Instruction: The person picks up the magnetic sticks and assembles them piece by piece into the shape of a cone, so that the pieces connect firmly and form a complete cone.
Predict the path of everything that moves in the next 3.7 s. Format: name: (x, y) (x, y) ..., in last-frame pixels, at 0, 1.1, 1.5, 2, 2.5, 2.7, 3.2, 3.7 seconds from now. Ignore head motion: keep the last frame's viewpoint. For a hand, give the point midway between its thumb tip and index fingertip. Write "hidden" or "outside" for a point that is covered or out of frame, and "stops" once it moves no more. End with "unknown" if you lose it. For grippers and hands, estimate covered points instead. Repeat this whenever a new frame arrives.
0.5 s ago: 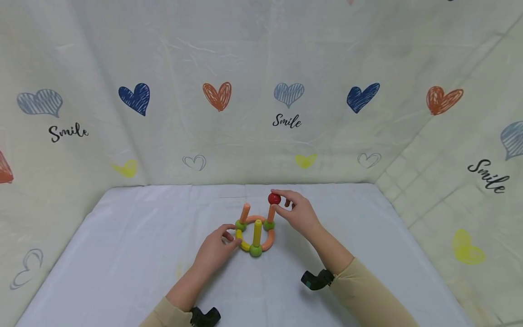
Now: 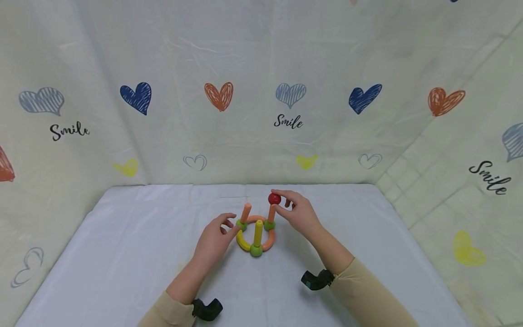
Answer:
red magnetic ball: (275, 198) (265, 202) (259, 203) (257, 204) (258, 204) (257, 204) (257, 204) (257, 210)
left hand: (245, 223) (258, 210) (259, 212) (259, 212) (255, 225) (258, 229) (266, 235) (265, 234)
right hand: (279, 200) (269, 204) (262, 206) (261, 206) (261, 205) (261, 206) (261, 205) (261, 212)

